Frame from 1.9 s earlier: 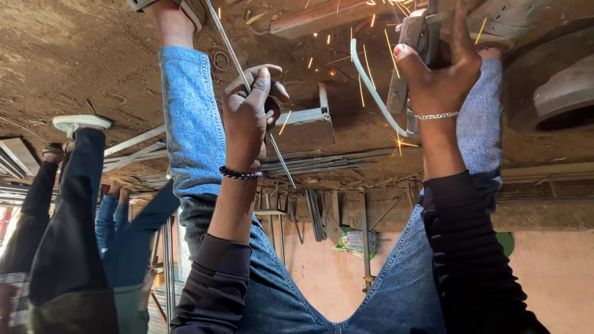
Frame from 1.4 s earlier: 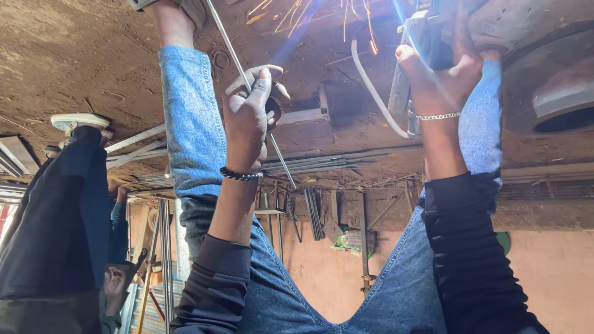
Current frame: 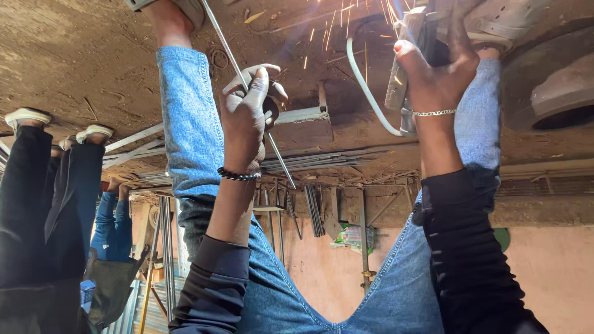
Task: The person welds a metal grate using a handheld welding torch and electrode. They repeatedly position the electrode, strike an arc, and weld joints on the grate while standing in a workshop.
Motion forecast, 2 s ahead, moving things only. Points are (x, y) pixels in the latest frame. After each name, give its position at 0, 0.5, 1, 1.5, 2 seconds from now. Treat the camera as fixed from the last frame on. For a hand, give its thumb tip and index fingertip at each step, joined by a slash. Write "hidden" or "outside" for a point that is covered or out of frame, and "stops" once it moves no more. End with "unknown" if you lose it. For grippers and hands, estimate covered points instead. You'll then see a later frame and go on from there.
welding electrode holder with cable: (411, 52) (411, 52) (410, 50) (408, 50) (359, 42)
thin grey welding electrode rod: (248, 89) (247, 90) (247, 90) (246, 90) (161, 97)
left hand: (261, 71)/(276, 73) (261, 70)/(278, 72) (260, 71)/(277, 71) (259, 72)/(277, 72) (154, 69)/(168, 60)
right hand: (401, 49)/(449, 0) (401, 45)/outside (402, 42)/outside (402, 43)/outside (341, 64)/outside

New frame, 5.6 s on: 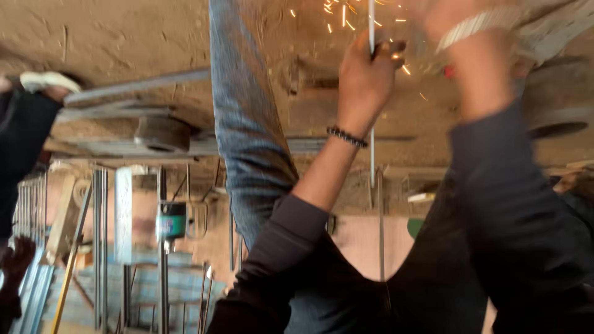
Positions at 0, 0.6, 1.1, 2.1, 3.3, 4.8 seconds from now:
welding electrode holder with cable: hidden (385, 25) (374, 26) (377, 26) (373, 4) (367, 9)
thin grey welding electrode rod: (372, 65) (364, 81) (365, 79) (360, 80) (357, 61) (357, 65)
left hand: (385, 53)/(393, 37) (375, 73)/(370, 75) (374, 68)/(367, 78) (373, 69)/(358, 58) (371, 69)/(345, 46) (370, 67)/(346, 45)
right hand: (400, 27)/outside (363, 57)/outside (358, 55)/outside (353, 48)/(392, 15) (344, 34)/outside (341, 22)/outside

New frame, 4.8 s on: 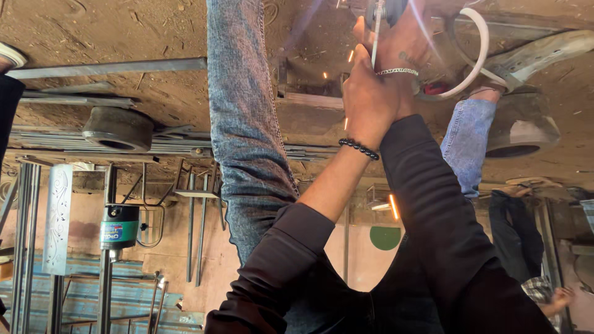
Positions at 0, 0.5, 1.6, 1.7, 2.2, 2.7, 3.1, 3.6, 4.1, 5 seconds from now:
welding electrode holder with cable: (388, 11) outside outside outside outside outside outside outside outside outside
thin grey welding electrode rod: (373, 69) (371, 74) (369, 70) (369, 71) (368, 72) (367, 72) (372, 86) (370, 80) stops
left hand: (389, 71)/(363, 46) (380, 76)/(378, 50) (375, 71)/(379, 61) (374, 70)/(379, 58) (371, 72)/(377, 62) (373, 70)/(376, 57) (379, 76)/(381, 51) (376, 70)/(383, 55) (376, 67)/(376, 55) (374, 68)/(379, 48)
right hand: (358, 21)/outside outside outside outside outside outside outside outside outside outside

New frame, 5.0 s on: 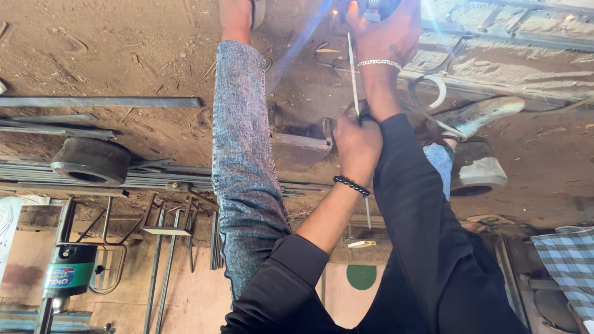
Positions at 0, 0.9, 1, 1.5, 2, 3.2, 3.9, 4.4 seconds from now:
welding electrode holder with cable: (379, 8) outside outside outside outside outside outside outside
thin grey welding electrode rod: (359, 126) (372, 135) (372, 134) (371, 133) (370, 132) (383, 135) stops
left hand: (363, 117)/(366, 102) (372, 125)/(384, 105) (373, 122)/(383, 103) (373, 119)/(380, 105) (373, 118)/(380, 107) (388, 124)/(406, 97) (387, 123)/(401, 99) (390, 119)/(405, 96)
right hand: (352, 6)/outside outside outside outside outside outside outside outside

